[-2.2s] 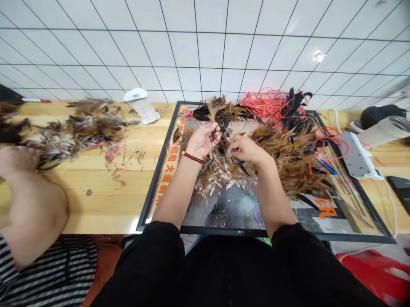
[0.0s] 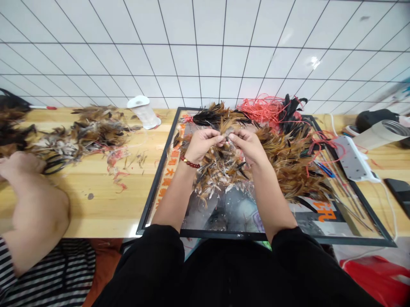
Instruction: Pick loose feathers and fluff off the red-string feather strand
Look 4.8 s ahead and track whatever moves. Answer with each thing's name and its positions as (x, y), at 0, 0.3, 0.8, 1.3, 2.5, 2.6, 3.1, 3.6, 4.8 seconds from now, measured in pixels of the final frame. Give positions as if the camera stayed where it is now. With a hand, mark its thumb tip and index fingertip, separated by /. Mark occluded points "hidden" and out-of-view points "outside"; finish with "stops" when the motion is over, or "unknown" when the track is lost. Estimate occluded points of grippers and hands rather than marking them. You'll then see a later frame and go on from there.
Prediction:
single brown feather: (233, 130) (240, 126) (236, 129) hidden hidden hidden hidden hidden hidden
left hand: (228, 137)/(222, 138) (228, 136)/(226, 139) (232, 142)/(230, 142) (235, 148)/(232, 150) (227, 136)/(226, 140) (228, 137)/(227, 140) (225, 134)/(224, 135) (229, 136)/(225, 140) (231, 140)/(229, 143)
right hand: (229, 135)/(230, 137) (234, 131)/(238, 136) (228, 135)/(234, 141) (226, 136)/(230, 142) (234, 133)/(235, 137) (232, 135)/(232, 139) (227, 142)/(229, 144) (234, 131)/(237, 136) (234, 130)/(240, 136)

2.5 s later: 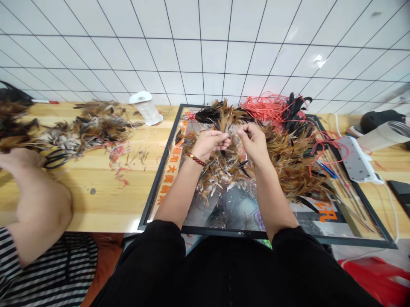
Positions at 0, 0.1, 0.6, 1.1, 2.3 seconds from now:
right hand: (238, 131)/(238, 135) (235, 133)/(235, 136) (230, 140)/(232, 141) (238, 128)/(240, 134) (237, 127)/(243, 134)

